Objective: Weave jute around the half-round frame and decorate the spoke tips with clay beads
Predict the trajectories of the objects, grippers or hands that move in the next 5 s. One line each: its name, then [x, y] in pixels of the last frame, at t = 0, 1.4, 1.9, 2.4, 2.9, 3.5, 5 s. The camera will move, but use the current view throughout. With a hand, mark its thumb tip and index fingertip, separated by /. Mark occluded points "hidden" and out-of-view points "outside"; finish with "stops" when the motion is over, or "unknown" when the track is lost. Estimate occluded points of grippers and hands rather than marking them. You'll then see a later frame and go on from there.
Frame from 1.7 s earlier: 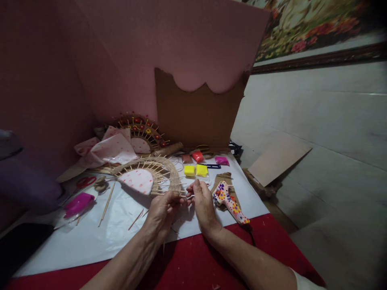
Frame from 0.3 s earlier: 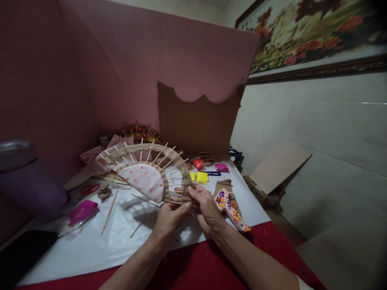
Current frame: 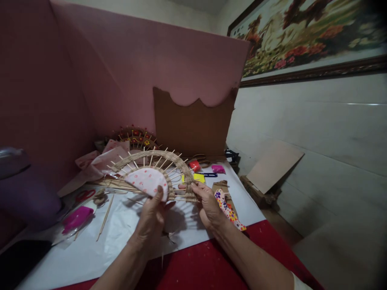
half-round jute and stick fan frame: [151, 172] [168, 169] [157, 164] [146, 162] [140, 161] [165, 167] [164, 170]
left hand: [163, 185]/[167, 184] [159, 188]/[158, 184] [148, 185]/[145, 182] [139, 183]/[136, 181] [137, 182]/[134, 177] [159, 189]/[152, 178] [159, 190]/[155, 184]
right hand: [192, 183]/[187, 183] [187, 191]/[188, 193] [206, 180]/[210, 179] [201, 178]/[202, 185] [158, 284]/[177, 286] unknown

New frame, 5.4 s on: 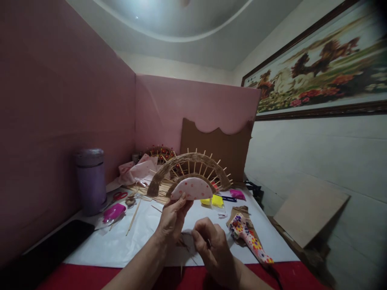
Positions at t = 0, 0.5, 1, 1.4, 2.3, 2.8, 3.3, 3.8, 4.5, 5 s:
half-round jute and stick fan frame: [191, 178] [191, 177] [191, 178] [191, 178] [213, 195] [214, 201] [209, 188] [178, 168] [185, 175] [171, 169]
left hand: [187, 195]/[183, 190] [185, 196]/[181, 190] [185, 196]/[184, 192] [184, 195]/[183, 192] [190, 198]/[190, 195] [192, 203]/[193, 198] [188, 197]/[188, 192] [169, 185]/[168, 179] [178, 191]/[176, 185] [163, 184]/[162, 179]

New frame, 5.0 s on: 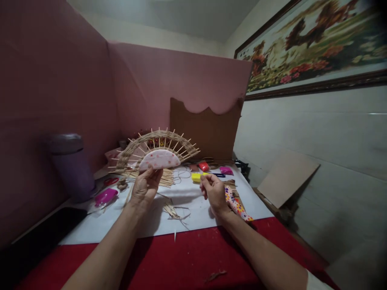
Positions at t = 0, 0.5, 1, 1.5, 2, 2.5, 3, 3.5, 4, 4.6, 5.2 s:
half-round jute and stick fan frame: [158, 152] [155, 150] [148, 145] [143, 143] [142, 144] [146, 142] [144, 143] [154, 144] [161, 149] [166, 185] [174, 187]
jute twine spool: hidden hidden [176, 160] [172, 159] [171, 170] [169, 186] [166, 167] [167, 190] [173, 192] [181, 183] [181, 183]
left hand: [152, 167]/[150, 163] [150, 166]/[148, 163] [143, 162]/[141, 159] [139, 162]/[137, 157] [136, 163]/[135, 158] [138, 161]/[138, 156] [137, 161]/[135, 157] [146, 163]/[144, 160] [156, 165]/[153, 160] [158, 204]/[156, 199] [166, 206]/[164, 200]
right hand: [201, 175]/[202, 181] [231, 163]/[224, 168] [226, 157]/[224, 160] [177, 160]/[177, 155] [177, 157]/[173, 153] [179, 198]/[175, 189] [169, 174]/[168, 167] [173, 200]/[165, 184] [184, 202]/[185, 195] [201, 228]/[195, 222] [195, 227]/[191, 222]

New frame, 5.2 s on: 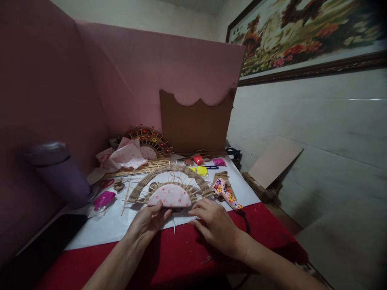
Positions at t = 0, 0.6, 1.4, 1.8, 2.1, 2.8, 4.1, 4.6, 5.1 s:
floral hot glue gun: [226, 193] [226, 193] [226, 193] [226, 193] [226, 193] [226, 193] [226, 193] [225, 190] [230, 187]
right hand: [192, 221]/[188, 217] [195, 220]/[191, 218] [209, 238]/[201, 235] [206, 249]/[198, 244] [205, 240]/[198, 237] [220, 213]/[214, 211] [230, 154]/[225, 163] [226, 193]/[229, 187] [231, 190]/[233, 190]

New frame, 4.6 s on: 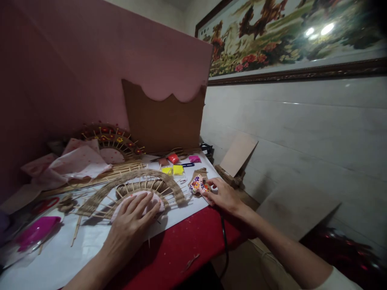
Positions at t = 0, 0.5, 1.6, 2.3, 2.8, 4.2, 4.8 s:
small magenta clay packet: [194, 159] [194, 159] [192, 160] [192, 149] [147, 232] [142, 210] [143, 216]
left hand: [149, 215]/[161, 205] [148, 215]/[159, 206] [141, 222]/[153, 217] [138, 211]/[147, 208] [155, 239]/[160, 211] [143, 210]/[144, 203] [143, 219]/[141, 211]
right hand: [203, 191]/[206, 185] [208, 187]/[209, 186] [190, 161]/[189, 159] [192, 153]/[190, 145] [157, 243]/[149, 233] [212, 195]/[208, 187] [155, 208]/[153, 209]

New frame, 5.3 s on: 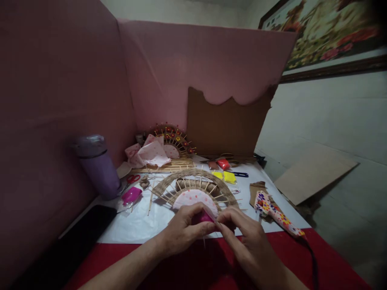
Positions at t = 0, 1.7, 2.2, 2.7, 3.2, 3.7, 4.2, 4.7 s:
small magenta clay packet: [204, 217] [237, 166] stops
magenta clay in loose clear bag: [131, 196] [131, 196] [134, 198] [191, 196] [219, 200] [213, 204] [210, 200] [231, 205]
left hand: [217, 225]/[216, 225] [138, 178]/[140, 177] [144, 190]/[144, 187] [192, 190]/[194, 181] [222, 197]/[219, 191] [217, 201]/[213, 192] [213, 199]/[208, 189] [222, 224]/[229, 229]
right hand: [221, 221]/[219, 229] [241, 172]/[238, 180] [236, 213]/[235, 225] [222, 222]/[215, 217] [237, 215]/[229, 228] [229, 217]/[223, 230] [229, 218]/[224, 223] [233, 227]/[224, 225]

